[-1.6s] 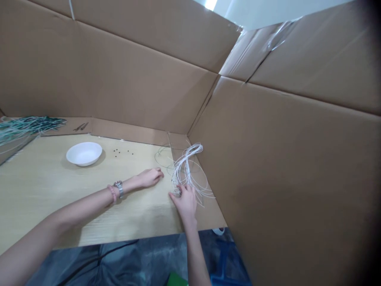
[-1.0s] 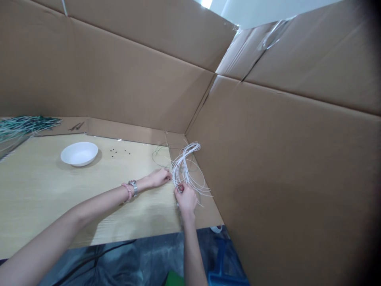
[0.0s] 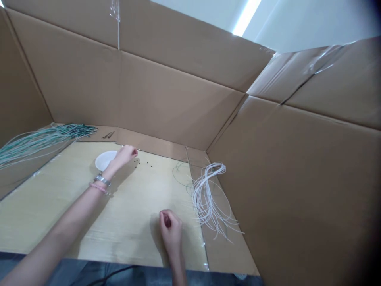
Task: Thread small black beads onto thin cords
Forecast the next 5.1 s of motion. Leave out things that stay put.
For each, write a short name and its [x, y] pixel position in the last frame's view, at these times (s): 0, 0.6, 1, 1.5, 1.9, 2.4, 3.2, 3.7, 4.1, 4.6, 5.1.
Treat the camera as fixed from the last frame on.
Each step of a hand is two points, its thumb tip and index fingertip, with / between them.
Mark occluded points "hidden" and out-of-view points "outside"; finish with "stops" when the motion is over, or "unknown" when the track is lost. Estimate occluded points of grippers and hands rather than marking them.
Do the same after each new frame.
white plastic bowl: [106, 160] [106, 160] [112, 161] [120, 163] [121, 162] [121, 162] [119, 162] [116, 159] stops
left hand: [139, 155]/[136, 154] [143, 157]/[142, 153] [108, 167]/[105, 145] [111, 170]/[107, 169] [111, 170]/[109, 170] [111, 171]/[109, 170] [111, 171]/[108, 169] [108, 169]/[104, 166] stops
right hand: [163, 211]/[159, 216] [164, 210]/[162, 217] [154, 202]/[153, 206] [137, 169]/[140, 166] [117, 167]/[121, 164] unknown

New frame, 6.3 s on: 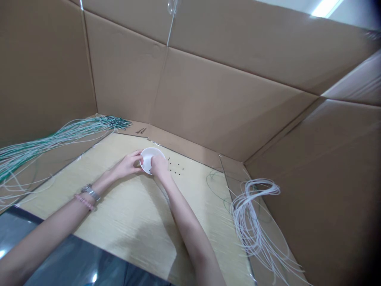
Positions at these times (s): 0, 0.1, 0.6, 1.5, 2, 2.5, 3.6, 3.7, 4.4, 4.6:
right hand: [148, 167]/[151, 163] [148, 167]/[151, 163] [154, 158]/[156, 155] [174, 158]/[176, 157] [152, 161]/[154, 159] [148, 167]/[151, 163] [162, 156]/[164, 153] [169, 156]/[171, 153] [176, 159]/[177, 157] [172, 156]/[173, 153]

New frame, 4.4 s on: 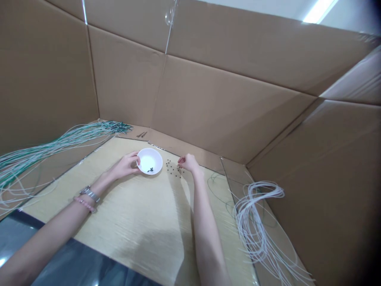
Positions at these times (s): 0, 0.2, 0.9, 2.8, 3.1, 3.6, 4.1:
white plastic bowl: [149, 161] [150, 162] [152, 163] [137, 155] stops
bundle of white cords: [252, 220] [252, 220] [252, 220] hidden [275, 236] [299, 261] [328, 278]
left hand: [140, 168]/[139, 166] [140, 169]/[140, 167] [144, 171]/[143, 169] [136, 164]/[129, 161] [133, 163]/[128, 160] stops
right hand: [176, 162]/[177, 160] [172, 159]/[173, 156] [148, 172]/[150, 167] unknown

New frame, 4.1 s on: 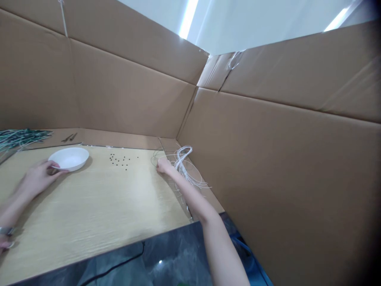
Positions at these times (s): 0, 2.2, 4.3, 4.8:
thin green cord: [154, 160] outside [132, 176] [135, 175]
single white cord: hidden [208, 100] [124, 180] [127, 178]
left hand: [67, 169]/[60, 168] [88, 121]/[68, 88] [33, 209]/[29, 214] [32, 209]/[33, 215]
right hand: [156, 168]/[157, 164] outside unknown

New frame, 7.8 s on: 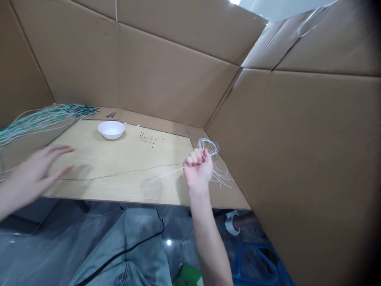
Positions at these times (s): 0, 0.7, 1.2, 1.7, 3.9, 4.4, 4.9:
thin green cord: [128, 172] [152, 179] [143, 178] [147, 166] [114, 216] [148, 146] [155, 159]
single white cord: [167, 174] [152, 181] [116, 185] [117, 153] [128, 184] [152, 150] [150, 166]
right hand: [203, 148]/[204, 157] [221, 164]/[209, 177] [213, 155]/[207, 166] [225, 177]/[219, 187] [162, 176]/[163, 196] [244, 134]/[243, 151] [194, 129]/[196, 141]

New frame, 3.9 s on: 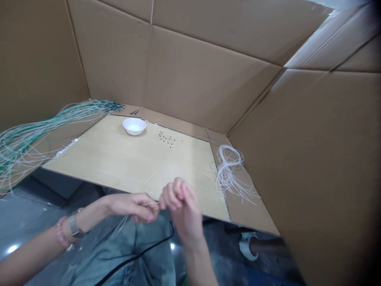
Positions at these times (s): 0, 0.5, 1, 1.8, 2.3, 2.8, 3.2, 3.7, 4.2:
thin green cord: [134, 211] [169, 147] [174, 160] [143, 132] [143, 134] [146, 137] [150, 139] [165, 150] [167, 149]
single white cord: [149, 181] [172, 151] [169, 167] hidden hidden [162, 158] [164, 162] [173, 160] [171, 160]
right hand: [184, 180]/[183, 201] [287, 146]/[283, 166] [221, 134]/[221, 148] [177, 143]/[168, 154] [175, 149]/[167, 158] [181, 135]/[181, 143] [184, 137]/[183, 145] [194, 139]/[194, 144] [194, 140]/[194, 145]

